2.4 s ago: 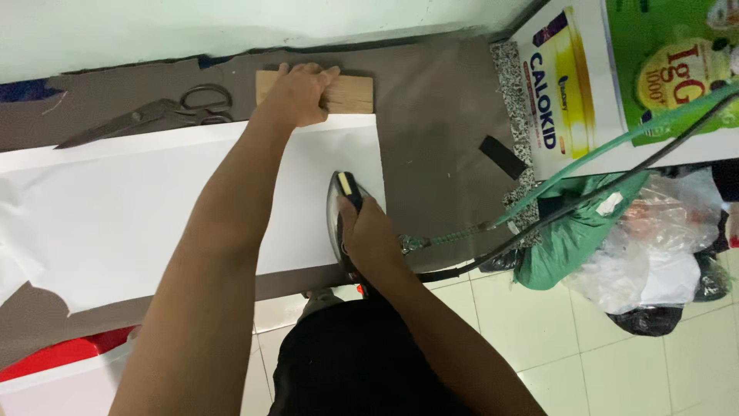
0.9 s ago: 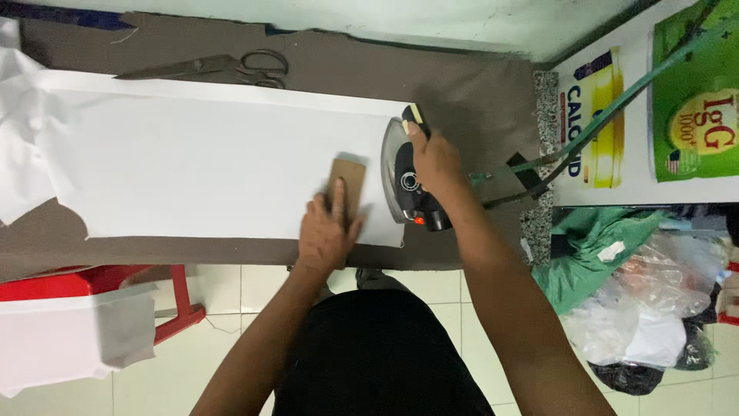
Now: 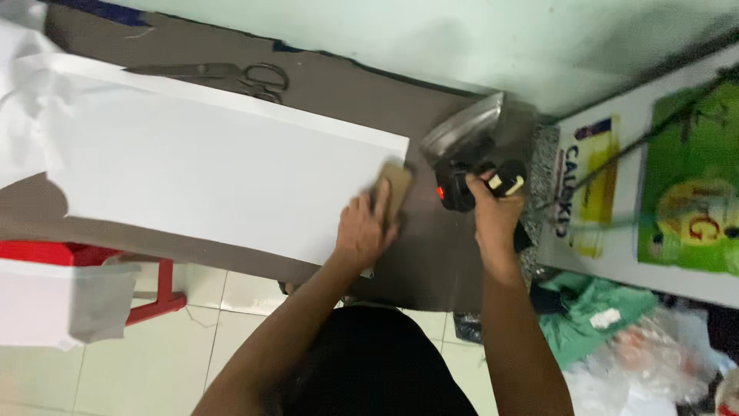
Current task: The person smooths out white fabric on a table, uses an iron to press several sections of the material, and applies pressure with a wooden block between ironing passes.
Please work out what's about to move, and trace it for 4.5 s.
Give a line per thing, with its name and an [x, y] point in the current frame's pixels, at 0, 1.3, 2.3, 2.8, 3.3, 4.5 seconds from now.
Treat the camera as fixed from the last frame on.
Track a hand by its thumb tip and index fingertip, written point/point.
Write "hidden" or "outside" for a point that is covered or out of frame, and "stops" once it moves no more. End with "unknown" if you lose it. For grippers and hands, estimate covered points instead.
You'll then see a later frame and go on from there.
wooden block: [387, 202] [334, 83] [331, 94] stops
white fabric panel with folded edge: [208, 168] [208, 168] [308, 203] [218, 327] outside [16, 304]
left hand: [395, 224]/[387, 184] [137, 278]/[119, 270] [176, 210]/[172, 205] outside outside outside
right hand: [473, 176]/[480, 178] [341, 108]/[343, 76] unknown

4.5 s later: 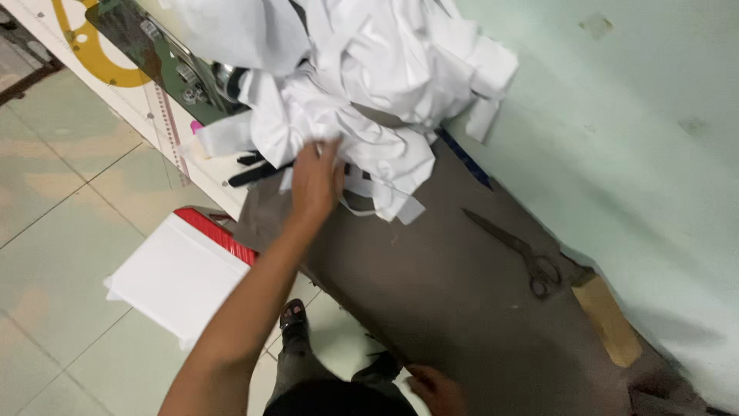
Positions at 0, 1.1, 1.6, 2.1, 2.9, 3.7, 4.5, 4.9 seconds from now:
white fabric panel with curved cutout: hidden [415, 294] [456, 336] [457, 339] [443, 359] [474, 383] [447, 322] [437, 317]
sheer white fabric strip: [375, 199] [375, 199] [361, 211] [374, 190] [390, 163] stops
left hand: [341, 166]/[338, 149] [465, 353]/[472, 346] [375, 234]/[378, 220] [346, 129]/[349, 114] [307, 390]/[316, 387] [434, 289]/[425, 282] [384, 199]/[383, 191] [395, 284]/[395, 260]
right hand: [411, 377]/[408, 368] outside outside outside outside outside [612, 399]/[621, 405] [546, 412]/[584, 409]

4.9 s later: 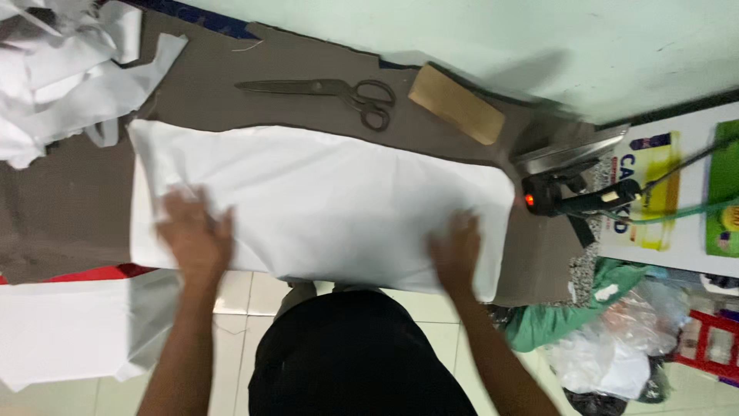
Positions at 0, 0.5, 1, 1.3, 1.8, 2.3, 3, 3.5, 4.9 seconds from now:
black steam iron: [572, 179] [572, 179] [572, 179] [572, 179] [572, 179] [572, 179] [572, 165] [387, 265] [136, 176]
white fabric panel with curved cutout: [323, 208] [313, 218] [319, 213] [310, 210] [306, 223] [295, 223] [300, 228] stops
left hand: [225, 213]/[197, 192] [103, 238]/[98, 228] [246, 211]/[229, 176] [208, 156]/[175, 126] [312, 244]/[283, 213] [390, 220]/[375, 190] [436, 261]/[423, 228] [275, 214]/[234, 194] [140, 191]/[117, 167]
right hand: [432, 233]/[461, 209] [434, 272]/[471, 250] [423, 263]/[436, 242] [506, 240]/[540, 242] [415, 286]/[433, 247] [400, 240]/[416, 209] [554, 189]/[568, 175] [378, 273]/[396, 259] [103, 160]/[156, 151]

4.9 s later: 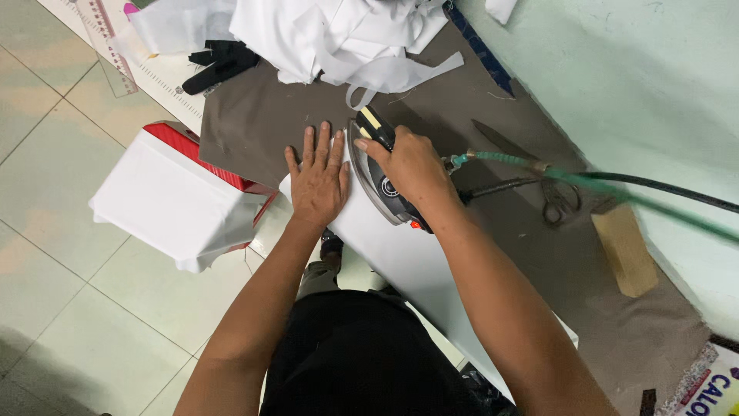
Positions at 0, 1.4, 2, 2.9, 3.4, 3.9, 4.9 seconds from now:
black steam iron: [387, 171] [432, 209] [445, 205] [479, 236] [476, 237] [498, 268] [517, 291]
white fabric panel with curved cutout: [410, 260] [410, 260] [410, 260] [410, 260] [410, 260] [410, 260] [424, 254]
left hand: [346, 165]/[341, 133] [386, 182]/[378, 148] [397, 192]/[385, 159] [432, 203]/[430, 172] [440, 204]/[444, 176] [441, 211]/[446, 180] [443, 335]/[443, 333]
right hand: [366, 139]/[393, 150] [415, 182]/[436, 193] [432, 168]/[451, 186] [476, 202]/[485, 217] [475, 202]/[482, 215] [501, 236]/[507, 251] [520, 378]/[523, 361]

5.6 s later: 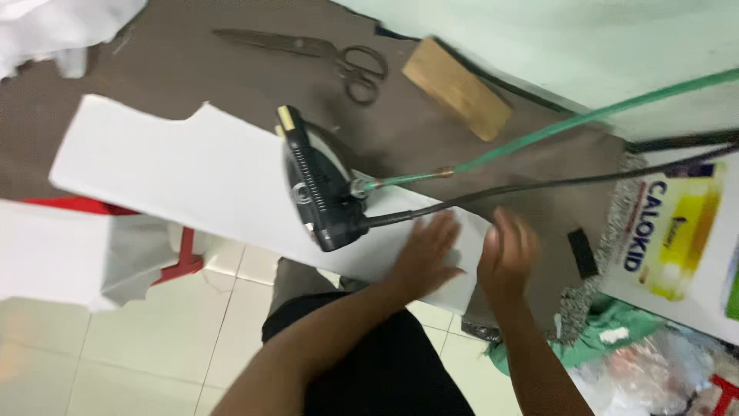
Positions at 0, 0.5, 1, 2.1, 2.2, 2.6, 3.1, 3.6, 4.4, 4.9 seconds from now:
black steam iron: [318, 183] [312, 189] [339, 202] [457, 241] [458, 242] [458, 237] [448, 242] [480, 252] [517, 314] [457, 273]
wooden block: [457, 89] [457, 89] [457, 89] [460, 88] [459, 90] [362, 148] [346, 183] [404, 204] [478, 223] [335, 148]
left hand: [460, 275]/[458, 228] [481, 283]/[478, 234] [489, 278]/[484, 230] [450, 114]/[479, 78] [454, 101]/[478, 76] [348, 166]/[371, 129] [336, 204]/[353, 167] [383, 224]/[407, 186] [458, 240]/[474, 204] [315, 161]/[332, 121]
right hand: [483, 239]/[491, 219] [283, 139]/[296, 152] [325, 150]/[339, 174] [466, 200]/[466, 229] [467, 200]/[467, 224] [469, 195]/[470, 223] [465, 204]/[462, 223] [509, 218]/[502, 233] [555, 286]/[528, 312] [448, 281]/[463, 271]

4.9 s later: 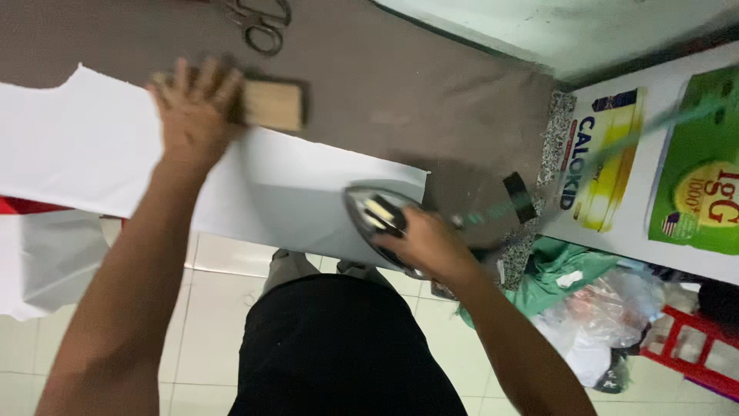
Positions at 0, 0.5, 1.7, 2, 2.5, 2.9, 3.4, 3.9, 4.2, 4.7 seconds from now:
black steam iron: [393, 229] [347, 162] [385, 185] [319, 163] [301, 155] [387, 182] [453, 249] [385, 254] [230, 216] outside
wooden block: [237, 102] [127, 79] [127, 79] [166, 74] [131, 32] [253, 132] [368, 164] [382, 163] stops
left hand: [227, 123]/[240, 76] [345, 231]/[312, 197] [243, 188]/[237, 161] [190, 97]/[190, 41] [187, 75]/[170, 15] [280, 171]/[301, 140] [390, 193]/[402, 162] [351, 166]/[342, 126] [56, 151]/outside outside
right hand: [376, 235]/[396, 225] [337, 169]/[347, 159] [370, 183]/[385, 173] [306, 159]/[324, 155] [289, 166]/[298, 157] [379, 181]/[394, 181] [439, 247]/[456, 247] [373, 270]/[393, 258] [202, 249]/[248, 228] outside

